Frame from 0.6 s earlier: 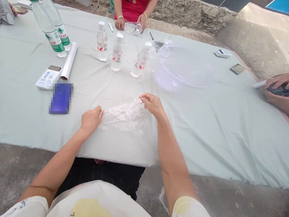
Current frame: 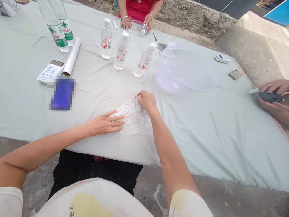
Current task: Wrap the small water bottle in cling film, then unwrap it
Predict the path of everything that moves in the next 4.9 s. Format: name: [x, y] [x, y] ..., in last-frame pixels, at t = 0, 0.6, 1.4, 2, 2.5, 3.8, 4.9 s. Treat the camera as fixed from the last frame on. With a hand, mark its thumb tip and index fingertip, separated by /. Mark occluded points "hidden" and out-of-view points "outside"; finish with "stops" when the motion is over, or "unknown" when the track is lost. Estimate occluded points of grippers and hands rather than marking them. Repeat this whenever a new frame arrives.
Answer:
clear cling film sheet: [131, 118] [130, 114] [129, 129] [127, 126] [131, 127] [136, 120] [131, 125]
small red-label water bottle: [107, 40] [107, 40] [107, 40] [107, 40] [107, 40] [103, 51] [111, 114]
left hand: [112, 124]/[120, 130] [108, 121]/[113, 101] [106, 121]/[124, 118] [107, 127]/[117, 108] [104, 124]/[111, 103] [112, 57]/[104, 52] [115, 111]/[120, 112]
right hand: [138, 97]/[137, 97] [150, 95]/[151, 93] [129, 110]/[124, 102] [135, 99]/[133, 92] [110, 131]/[113, 107] [113, 132]/[113, 106] [114, 132]/[116, 106]

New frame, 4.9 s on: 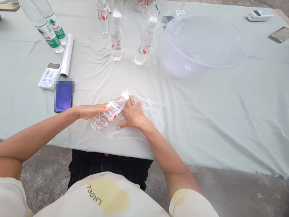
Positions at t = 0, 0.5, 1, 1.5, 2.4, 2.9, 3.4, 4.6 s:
clear cling film sheet: [135, 121] [134, 123] [132, 121] [133, 118] [134, 122] [136, 120] [136, 123] [143, 126]
small red-label water bottle: [110, 112] [114, 117] [112, 112] [110, 111] [115, 109] [115, 111] [115, 111] [129, 114]
left hand: [113, 108]/[120, 109] [118, 118]/[121, 112] [120, 107]/[113, 113] [118, 106]/[109, 110] [123, 112]/[113, 109] [124, 116]/[114, 111] [122, 114]/[113, 105] [134, 143]/[136, 141]
right hand: [117, 129]/[117, 102] [123, 114]/[118, 98] [128, 98]/[123, 89] [140, 122]/[143, 105] [151, 118]/[146, 115] [127, 88]/[123, 90] [134, 101]/[129, 102] [138, 101]/[134, 95]

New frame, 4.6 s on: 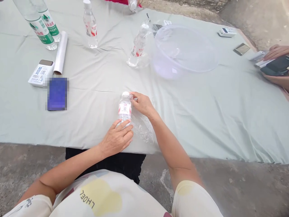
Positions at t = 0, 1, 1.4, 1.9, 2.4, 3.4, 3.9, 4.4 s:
clear cling film sheet: [138, 122] [153, 116] [161, 108] [136, 96] [115, 51] [119, 48] stops
small red-label water bottle: [125, 111] [152, 118] [161, 108] [136, 97] [115, 52] [119, 48] stops
left hand: [130, 138]/[131, 137] [149, 124]/[144, 121] [159, 126]/[156, 107] [125, 111]/[128, 96] [118, 93]/[111, 85] [118, 92]/[118, 89] stops
right hand: [133, 99]/[129, 94] [161, 121]/[161, 115] [153, 119]/[154, 112] [162, 78]/[145, 77] [118, 39]/[119, 35] [181, 42]/[179, 44] [164, 60]/[165, 57] unknown

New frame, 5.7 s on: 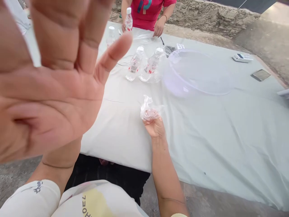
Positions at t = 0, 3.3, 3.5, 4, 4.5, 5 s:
clear cling film sheet: [150, 110] [156, 104] [159, 105] [132, 115] [126, 117] [123, 124]
right hand: [148, 114]/[152, 113] [153, 112]/[154, 109] [156, 109]/[155, 105] [152, 95]/[157, 97] [139, 99]/[143, 99] [130, 113]/[127, 114]

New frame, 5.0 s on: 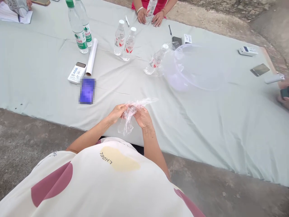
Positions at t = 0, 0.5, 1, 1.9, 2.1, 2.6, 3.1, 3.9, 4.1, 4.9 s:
clear cling film sheet: [132, 113] [135, 111] [140, 108] [138, 108] [138, 108] [139, 110] [138, 111] [136, 113] [136, 116] [136, 115]
small red-label water bottle: [129, 45] [129, 45] [129, 45] [129, 45] [130, 40] [131, 56] [142, 97] [122, 101] [132, 103] [127, 104]
left hand: [130, 104]/[130, 109] [120, 98]/[120, 102] [125, 98]/[122, 99] [122, 66]/[118, 60] [132, 55]/[124, 48] [134, 62]/[131, 65] [141, 101]/[143, 102] [122, 105]/[123, 106] [132, 106]/[129, 109] [121, 107]/[113, 101]
right hand: [138, 105]/[134, 105] [151, 110]/[152, 111] [159, 110]/[157, 107] [129, 119]/[130, 101] stops

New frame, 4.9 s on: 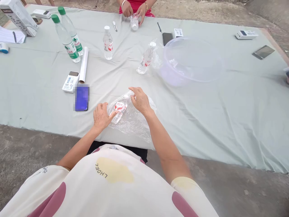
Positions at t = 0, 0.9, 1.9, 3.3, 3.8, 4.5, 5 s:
clear cling film sheet: [132, 118] [140, 120] [163, 115] [146, 113] [134, 89] [134, 49] [135, 48]
small red-label water bottle: [121, 107] [132, 114] [160, 119] [145, 114] [134, 90] [134, 49] [135, 48]
left hand: [116, 111]/[108, 106] [129, 133]/[129, 133] [149, 128]/[148, 124] [135, 130]/[138, 116] [136, 104]/[133, 94] [134, 65]/[128, 54] [138, 96]/[137, 97]
right hand: [134, 97]/[128, 90] [141, 102]/[134, 101] [157, 116]/[163, 110] [155, 106]/[150, 106] [147, 97]/[148, 87] [195, 71]/[189, 72] unknown

